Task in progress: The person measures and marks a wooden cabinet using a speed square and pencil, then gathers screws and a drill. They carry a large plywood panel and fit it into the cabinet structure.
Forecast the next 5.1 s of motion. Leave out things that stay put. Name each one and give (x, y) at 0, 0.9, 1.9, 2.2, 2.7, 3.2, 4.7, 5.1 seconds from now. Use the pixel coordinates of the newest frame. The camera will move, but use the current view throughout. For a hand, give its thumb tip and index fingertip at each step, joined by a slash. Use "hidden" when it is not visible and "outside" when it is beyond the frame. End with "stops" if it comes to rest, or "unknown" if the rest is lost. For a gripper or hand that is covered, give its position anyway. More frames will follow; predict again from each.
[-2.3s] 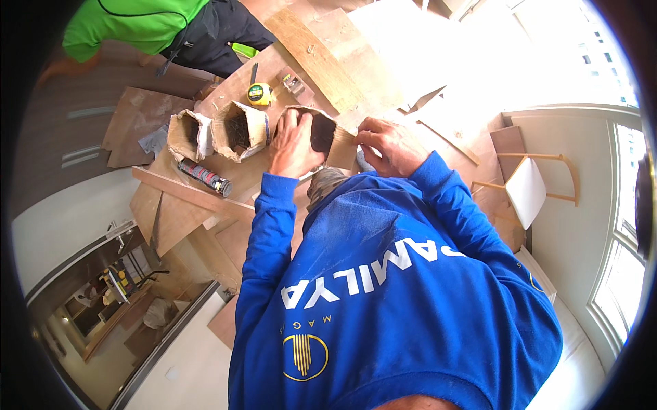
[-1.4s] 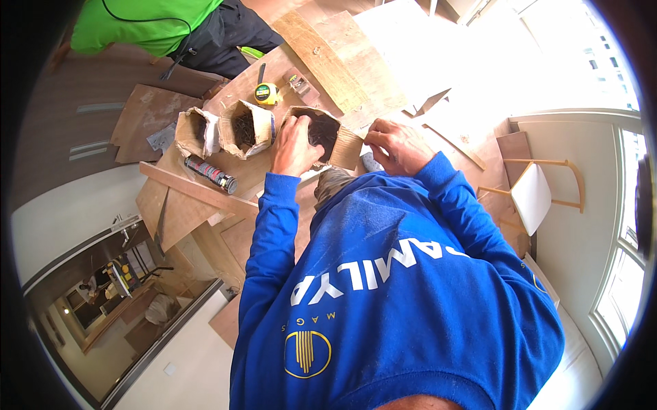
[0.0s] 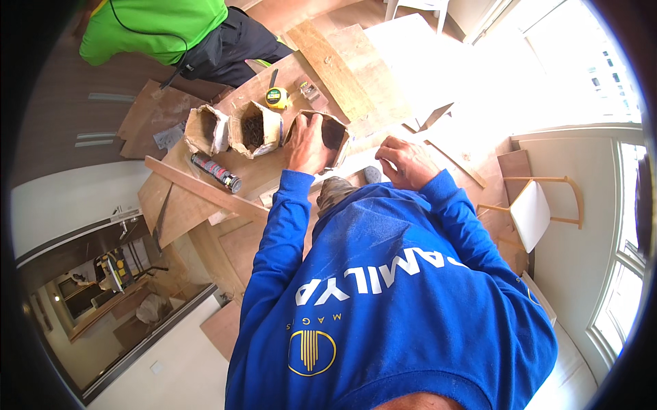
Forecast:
handful of black screws: hidden hidden hidden hidden hidden (326, 134) (282, 140) (282, 147)
left hand: (332, 144)/(319, 124) (332, 148)/(328, 130) (331, 145)/(333, 130) (330, 140)/(333, 128) (326, 138)/(330, 129) (326, 141)/(325, 129) (271, 120)/(284, 127) (266, 130)/(285, 130)
right hand: (387, 164)/(384, 161) (382, 169)/(378, 166) (382, 165)/(377, 162) (379, 167)/(375, 163) (386, 166)/(382, 163) (382, 167)/(379, 164) (327, 118)/(318, 116) (339, 121)/(329, 120)

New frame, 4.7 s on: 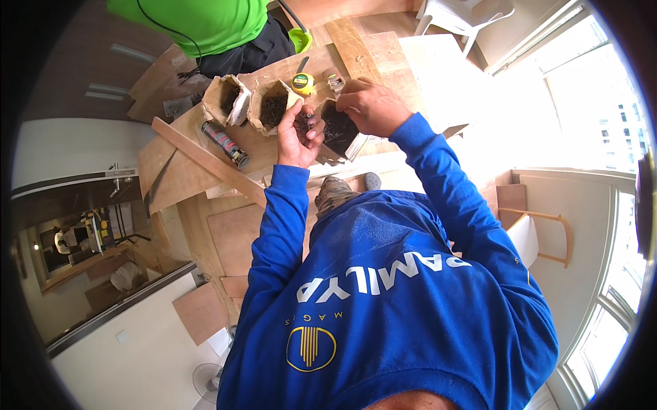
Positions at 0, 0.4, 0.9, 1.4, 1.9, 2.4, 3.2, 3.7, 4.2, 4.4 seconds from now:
handful of black screws: (303, 124) (301, 130) (300, 134) (290, 145) (311, 151) (323, 173) (296, 203) (264, 248) (247, 267) (237, 265)
left hand: (296, 102)/(307, 112) (289, 111)/(308, 114) (276, 116)/(304, 112) (263, 128)/(296, 113) (291, 132)/(312, 136) (307, 154)/(325, 158) (284, 185)/(299, 193) (250, 233)/(261, 240) (233, 257)/(241, 259) (225, 255)/(232, 257)
right hand: (351, 112)/(343, 108) (359, 118)/(349, 115) (345, 123)/(336, 118) (349, 141)/(341, 128) (347, 142)/(339, 128) (347, 133)/(344, 130) (355, 123)/(350, 121) (367, 109)/(366, 104) (388, 73)/(388, 69) (395, 54)/(394, 51)

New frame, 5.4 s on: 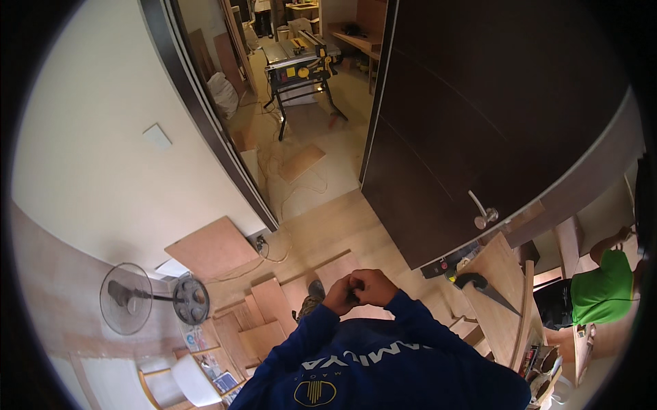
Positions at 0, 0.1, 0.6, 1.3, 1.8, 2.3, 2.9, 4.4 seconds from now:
handful of black screws: (352, 295) (336, 279) (298, 219) (300, 116) (319, 82) (340, 51) (320, 53) (325, 52)
left hand: (354, 278)/(365, 277) (337, 265)/(348, 264) (299, 207)/(308, 207) (302, 114)/(305, 116) (320, 81)/(324, 83) (341, 49)/(343, 52) (320, 53)/(317, 55) (325, 52)/(318, 51)
right hand: (356, 293)/(352, 285) (337, 278)/(332, 270) (302, 211)/(298, 206) (319, 99)/(319, 99) (339, 85)/(341, 88) (380, 85)/(381, 88) (394, 66)/(396, 68) (350, 43)/(351, 45)

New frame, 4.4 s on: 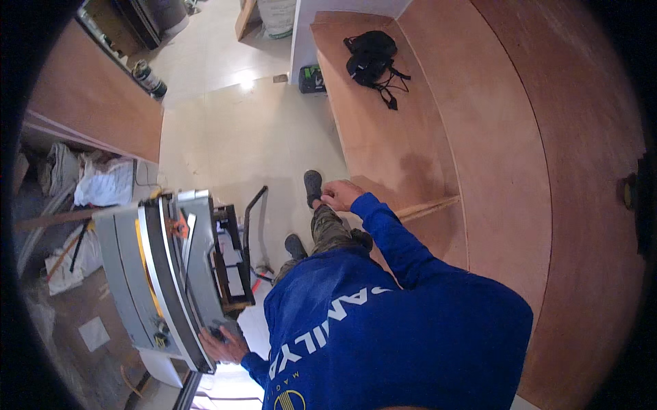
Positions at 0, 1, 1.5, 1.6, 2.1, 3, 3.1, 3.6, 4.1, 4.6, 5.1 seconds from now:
black bag bundled with cap and cord: (371, 58) (370, 55) (369, 60) (366, 61) (350, 65) (278, 65) (265, 62) (222, 18) outside outside outside
left hand: (218, 327)/(201, 329) (338, 68)/(331, 58) (360, 56)/(351, 44) (354, 56)/(345, 46) (333, 67)/(325, 67) (271, 69)/(279, 73) (259, 65)/(268, 68) (213, 20)/(223, 20) outside outside outside
right hand: (325, 198)/(328, 195) (369, 69)/(378, 77) (360, 71)/(372, 77) (359, 71)/(370, 77) (355, 76)/(367, 83) (292, 60)/(295, 73) (281, 55)/(281, 68) (233, 11)/(236, 19) outside outside outside

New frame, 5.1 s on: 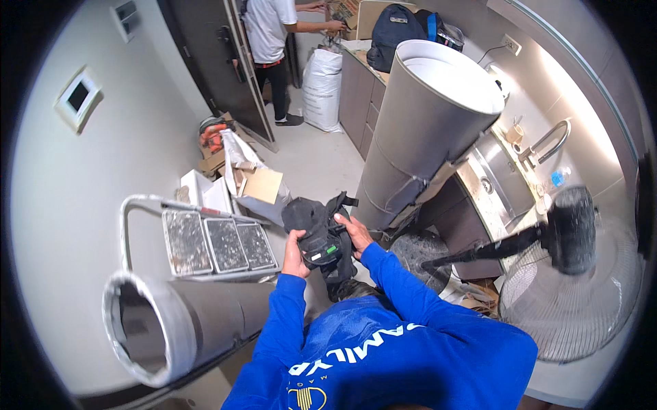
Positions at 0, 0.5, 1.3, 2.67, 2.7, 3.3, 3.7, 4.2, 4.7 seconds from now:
black bag bundled with cap and cord: (318, 234) (314, 136) (342, 52) (375, 57) (376, 57) (375, 53) (374, 53) (376, 60) (371, 38)
left hand: (302, 231)/(315, 229) (301, 118)/(310, 121) (336, 31)/(341, 34) (369, 41)/(370, 45) (369, 41)/(370, 46) (367, 42)/(364, 49) (347, 44)/(346, 48) (339, 78)/(340, 79) (331, 60)/(330, 62)
right hand: (338, 216)/(335, 219) (332, 110)/(330, 120) (359, 35)/(357, 44) (377, 45)/(392, 59) (377, 46)/(392, 60) (372, 44)/(382, 50) (354, 105)/(358, 113) (355, 103)/(355, 106) (365, 39)/(362, 42)

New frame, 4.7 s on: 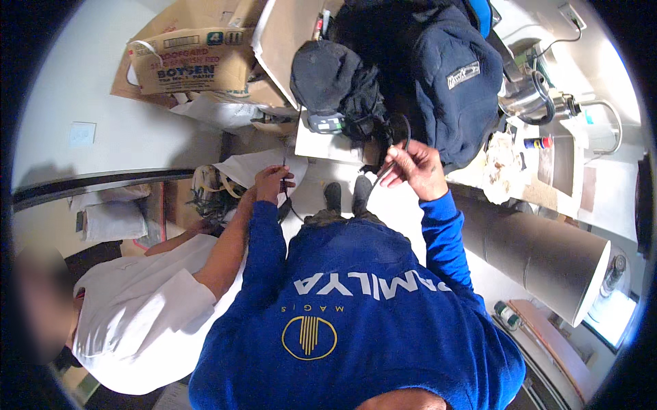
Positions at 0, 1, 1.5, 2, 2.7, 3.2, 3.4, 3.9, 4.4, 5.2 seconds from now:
black bag bundled with cap and cord: (337, 89) (342, 81) (341, 79) (349, 91) (343, 96) (342, 92) (343, 92) (342, 87) (356, 93) hidden
left hand: (288, 168)/(287, 169) (356, 113)/(347, 117) (360, 82)/(353, 82) (342, 79)/(345, 76) (337, 68)/(329, 76) (337, 71)/(327, 76) (337, 75)/(328, 74) (338, 80)/(330, 73) (347, 90)/(344, 88) (498, 318)/(498, 315)
right hand: (392, 149)/(388, 159) (361, 24)/(357, 40) (375, 42)/(370, 55) (395, 114)/(386, 104) (372, 166)/(391, 156) (390, 120)/(387, 119) (385, 86)/(379, 75) (365, 59)/(360, 44) (378, 226)/(380, 222) (454, 289)/(453, 289)

